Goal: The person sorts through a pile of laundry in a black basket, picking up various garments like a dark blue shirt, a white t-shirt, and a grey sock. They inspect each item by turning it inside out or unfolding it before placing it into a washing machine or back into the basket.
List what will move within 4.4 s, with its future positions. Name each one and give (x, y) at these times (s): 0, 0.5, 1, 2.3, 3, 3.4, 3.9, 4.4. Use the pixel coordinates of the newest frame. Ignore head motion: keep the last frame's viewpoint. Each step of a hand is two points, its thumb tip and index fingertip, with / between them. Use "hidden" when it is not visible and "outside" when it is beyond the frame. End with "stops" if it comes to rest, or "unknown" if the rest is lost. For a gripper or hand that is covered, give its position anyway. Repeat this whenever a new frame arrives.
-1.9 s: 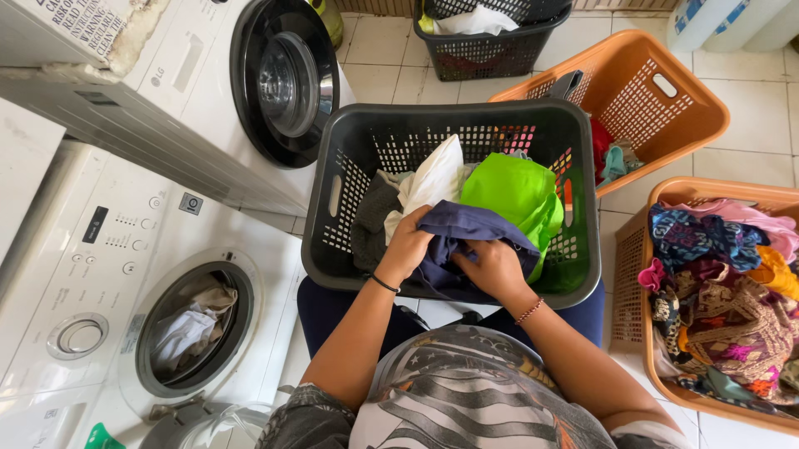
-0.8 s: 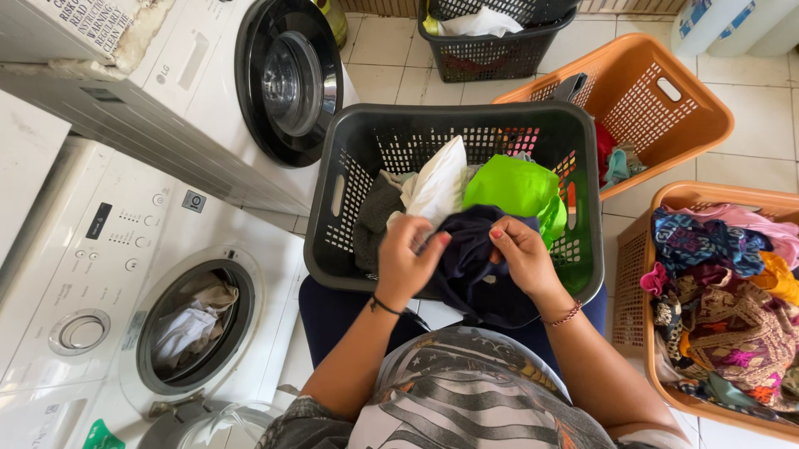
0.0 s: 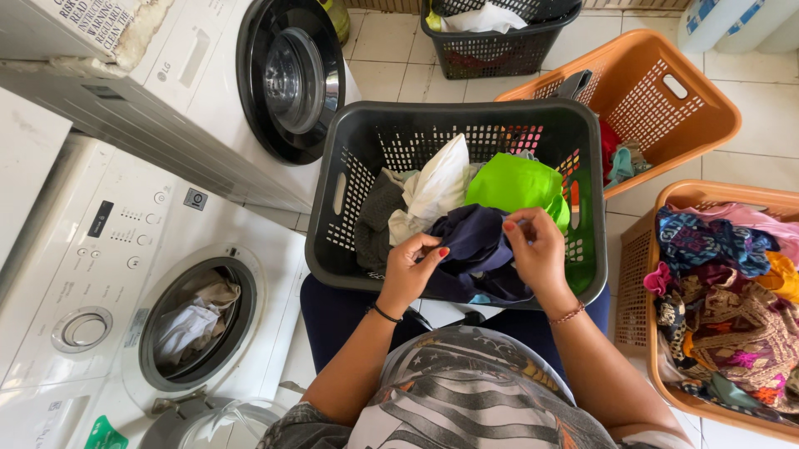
dark blue garment: (477, 249) (475, 244) (462, 249) (446, 250) (451, 250) (448, 244) (427, 241) (428, 240)
left hand: (446, 251)/(443, 249) (450, 251)/(450, 255) (429, 239)/(433, 247) outside (431, 261)/(428, 254) (406, 266)/(405, 264) (349, 253)/(351, 252) (357, 267)/(358, 266)
right hand: (506, 220)/(511, 219) (478, 258)/(479, 249) (495, 255)/(491, 245) (468, 255)/(469, 248) (471, 236)/(467, 238) (475, 225)/(473, 221) (473, 233)/(478, 230) (451, 243)/(463, 247)

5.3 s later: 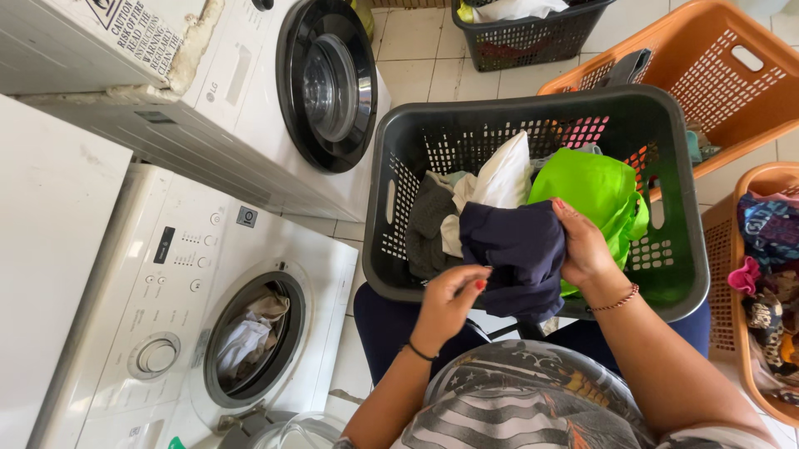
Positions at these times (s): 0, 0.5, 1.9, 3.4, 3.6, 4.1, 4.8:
dark blue garment: (514, 256) (513, 259) (501, 236) (498, 243) (498, 245) (487, 260) (489, 262)
left hand: (479, 281)/(485, 269) (509, 290)/(506, 283) (429, 253)/(441, 251) (444, 255)/(449, 266) (440, 253)/(445, 265) (455, 261)/(447, 255) (444, 261)/(442, 260)
right hand: (560, 206)/(547, 203) (560, 208)/(543, 210) (475, 271)/(474, 254) (478, 275)/(488, 264) (475, 267)/(479, 260) (490, 257)/(489, 251) (503, 284)/(492, 276)

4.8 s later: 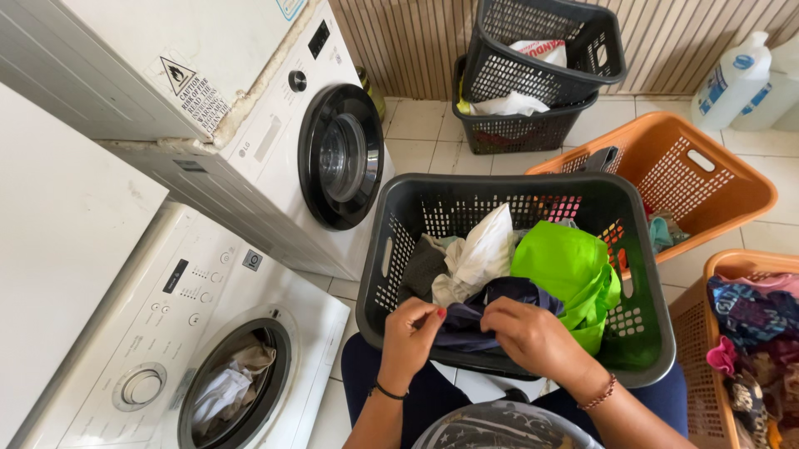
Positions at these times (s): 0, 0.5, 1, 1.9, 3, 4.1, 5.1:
dark blue garment: (484, 314) (491, 312) (481, 314) (466, 308) (502, 303) (443, 309) (448, 291)
left hand: (443, 311)/(441, 311) (456, 318)/(464, 303) (453, 316)/(459, 308) (405, 294)/(408, 283) (462, 319)/(448, 314) (408, 303)/(406, 295) (471, 339)/(466, 322)
right hand: (497, 336)/(487, 327) (490, 340)/(484, 324) (499, 320)/(493, 314) (529, 292)/(518, 290) (565, 295)/(568, 291) (500, 307)/(491, 294) (484, 339)/(476, 325)

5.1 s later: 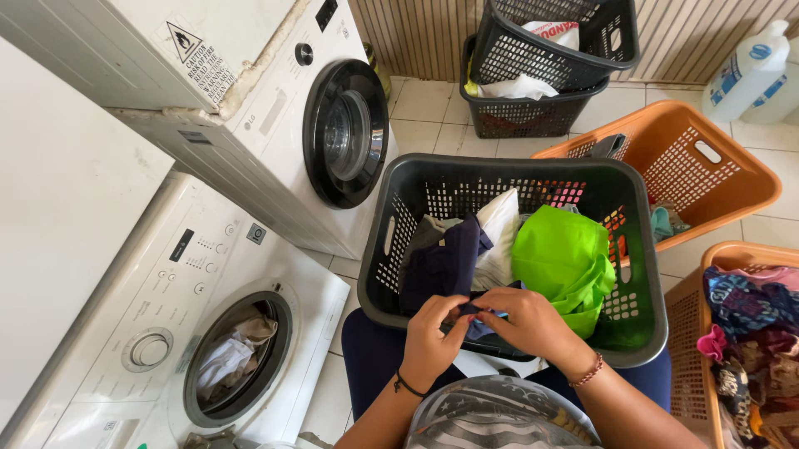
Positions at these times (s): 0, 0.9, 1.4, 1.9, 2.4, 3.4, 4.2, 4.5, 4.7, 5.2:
dark blue garment: (449, 269) (430, 284) (441, 267) (457, 285) (457, 290) (486, 311) (438, 308) (487, 288) (462, 285) (281, 289)
left hand: (471, 316)/(466, 299) (401, 314)/(392, 313) (324, 310)/(314, 312) (348, 303)/(343, 291) (349, 295)/(350, 296) (476, 346)/(460, 273) (466, 317)/(461, 289) (468, 346)/(441, 276) (451, 337)/(429, 265) (294, 311)/(263, 299)
right hand: (483, 317)/(476, 303) (468, 301)/(461, 283) (530, 237)/(514, 215) (540, 251)/(539, 240) (553, 282)/(538, 266) (517, 318)/(512, 311) (485, 342)/(481, 283) (515, 299)/(503, 285) (516, 283)/(504, 266) (453, 311)/(443, 288)

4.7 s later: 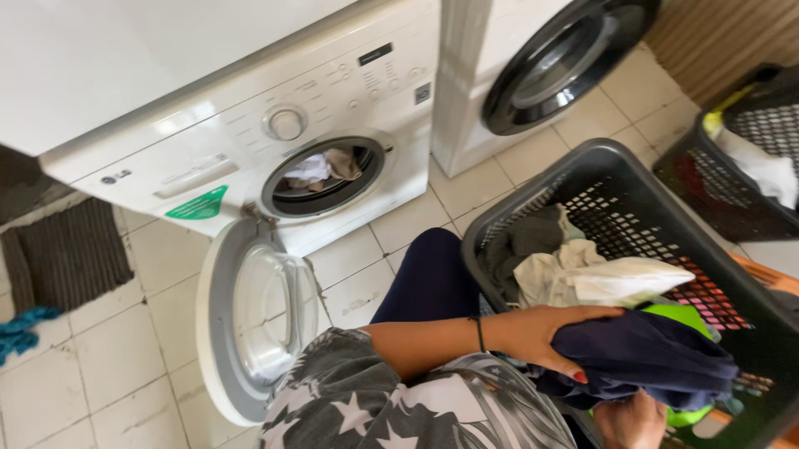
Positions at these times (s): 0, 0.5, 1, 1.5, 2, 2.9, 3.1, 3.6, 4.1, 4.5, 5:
dark blue garment: (643, 359) (442, 186) (373, 254) hidden hidden hidden hidden hidden hidden hidden hidden
white t-shirt: (593, 277) (593, 277) (593, 277) (593, 277) (593, 277) (573, 302) (570, 300) (706, 370) (684, 389) (641, 355) (631, 349)
left hand: (582, 382)/(622, 310) (437, 213)/(420, 179) (370, 256)/(361, 256) (366, 175)/(356, 169) (513, 240)/(518, 212) (530, 295)/(530, 274) (529, 293)/(528, 272) (535, 296)/(535, 273) (532, 298)/(532, 276) (557, 306)/(559, 286) (630, 370)/(630, 367)
right hand: (633, 374)/(633, 350) (550, 336)/(552, 308) (518, 317)/(520, 292) (511, 326)/(512, 300) (515, 352)/(519, 322) (588, 340)/(597, 314) (589, 336)/(597, 326) outside outside outside/(770, 432) (627, 397)/(655, 396)

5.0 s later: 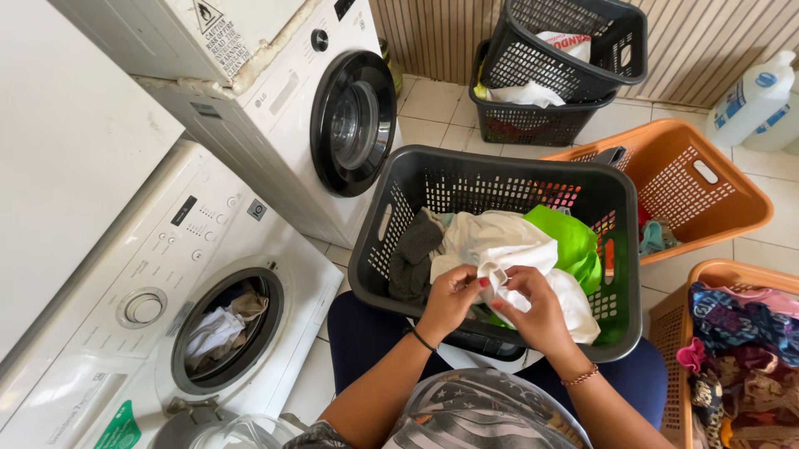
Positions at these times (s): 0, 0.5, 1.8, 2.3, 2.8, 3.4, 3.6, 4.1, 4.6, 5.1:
white t-shirt: (509, 262) (497, 264) (484, 286) (492, 290) (489, 281) (489, 292) (500, 290) (497, 299) (503, 285) (503, 281)
left hand: (485, 281)/(488, 279) (458, 265)/(468, 274) (411, 251)/(424, 247) (447, 261)/(453, 259) (469, 289)/(457, 259) (406, 241)/(412, 237) (417, 253)/(422, 251) (444, 250)/(451, 250) (446, 249)/(418, 227) (415, 227)/(419, 223)
right hand: (496, 302)/(509, 285) (537, 275)/(536, 272) (577, 297)/(573, 288) (533, 289)/(558, 250) (538, 270)/(524, 266) (579, 238)/(573, 229) (599, 230)/(598, 227) (506, 271)/(506, 264) (574, 233)/(565, 242) (595, 230)/(589, 235)

